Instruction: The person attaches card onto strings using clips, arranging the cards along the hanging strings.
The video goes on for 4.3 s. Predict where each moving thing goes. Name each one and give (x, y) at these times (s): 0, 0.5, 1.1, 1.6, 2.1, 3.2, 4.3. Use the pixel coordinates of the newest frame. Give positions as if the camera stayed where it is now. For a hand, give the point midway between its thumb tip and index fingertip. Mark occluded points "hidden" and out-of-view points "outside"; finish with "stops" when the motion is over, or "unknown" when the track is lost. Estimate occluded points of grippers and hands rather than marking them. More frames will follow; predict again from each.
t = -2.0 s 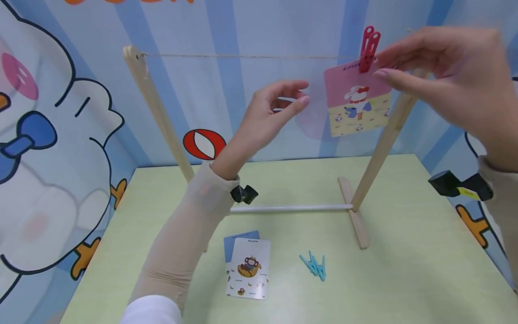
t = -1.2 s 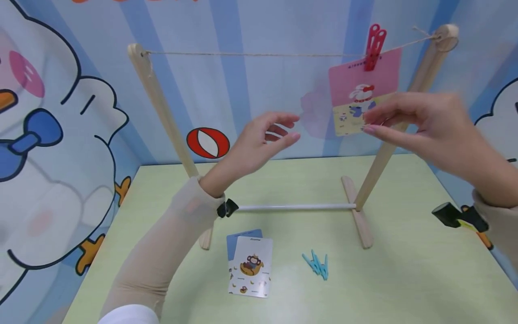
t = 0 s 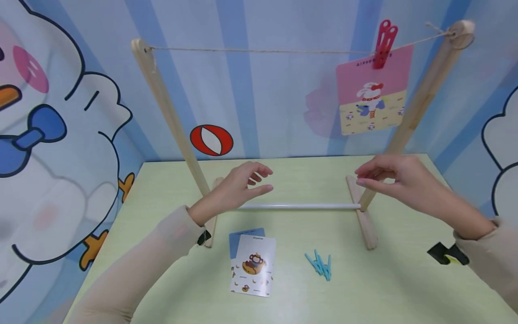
light blue clothespin: (326, 268) (326, 268) (326, 268) (326, 268) (326, 268) (331, 265) (331, 259)
left hand: (270, 180) (259, 197) (252, 212) (250, 226) (249, 235) stops
right hand: (350, 180) (340, 199) (334, 212) (328, 229) (322, 242) (320, 252) (319, 252)

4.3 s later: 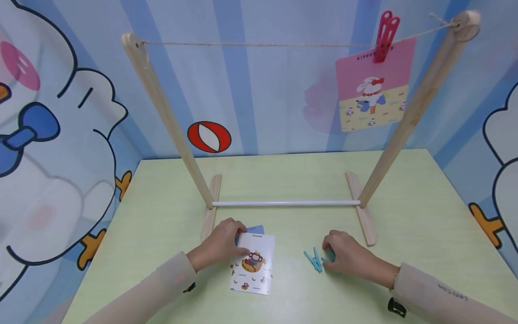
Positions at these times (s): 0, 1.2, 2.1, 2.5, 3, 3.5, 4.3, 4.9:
white monkey card: (253, 264) (253, 263) (254, 261) (253, 255) (255, 248) (258, 235) (259, 211) (260, 191)
light blue clothespin: (330, 257) (334, 260) (330, 254) (330, 252) (328, 245) (328, 233) (331, 203) (332, 178)
left hand: (249, 235) (250, 235) (250, 230) (249, 227) (249, 219) (251, 211) (249, 191) (248, 172)
right hand: (318, 249) (320, 245) (318, 241) (318, 239) (318, 231) (317, 220) (323, 193) (326, 169)

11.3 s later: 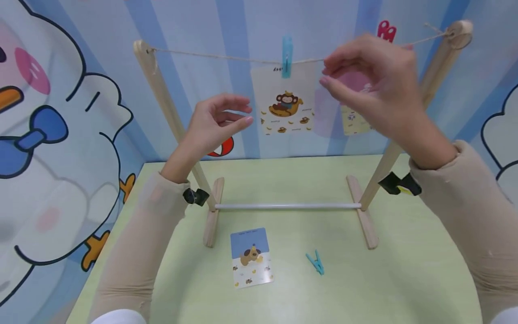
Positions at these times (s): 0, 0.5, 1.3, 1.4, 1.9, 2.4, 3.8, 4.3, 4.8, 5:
left hand: (251, 116) (246, 141) (237, 168) (236, 171) (234, 184) (234, 199) (235, 230) (237, 233) stops
right hand: (320, 80) (315, 131) (317, 170) (318, 172) (320, 189) (319, 207) (310, 241) (305, 249) stops

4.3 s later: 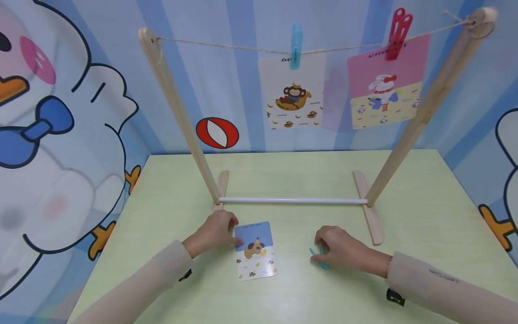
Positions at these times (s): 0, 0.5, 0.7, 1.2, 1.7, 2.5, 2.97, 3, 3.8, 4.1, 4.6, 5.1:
blue and white dog card: (255, 251) (255, 250) (255, 251) (255, 250) (255, 251) (250, 248) (247, 244) (247, 243) (242, 227) (242, 220) (239, 209) (237, 201)
light blue clothespin: (320, 257) (317, 253) (317, 253) (318, 252) (316, 249) (317, 246) (313, 242) (313, 242) (309, 231) (308, 227) (305, 219) (300, 211)
left hand: (241, 228) (240, 230) (241, 230) (240, 230) (241, 230) (240, 225) (237, 219) (237, 218) (232, 207) (230, 201) (226, 192) (223, 185)
right hand: (309, 245) (309, 246) (309, 246) (309, 245) (309, 241) (308, 235) (304, 230) (304, 229) (302, 220) (301, 216) (298, 209) (294, 201)

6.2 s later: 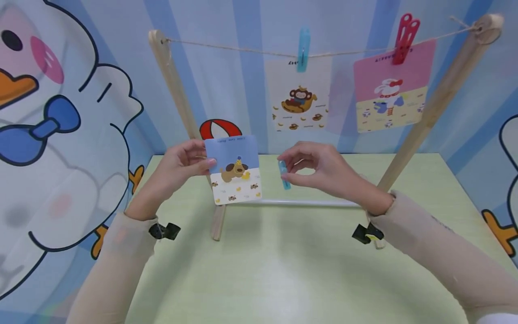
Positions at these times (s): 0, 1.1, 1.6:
blue and white dog card: (234, 170) (229, 128) (228, 113)
light blue clothespin: (284, 175) (261, 87) (249, 39)
left hand: (217, 157) (209, 122) (208, 106)
right hand: (279, 170) (260, 85) (251, 33)

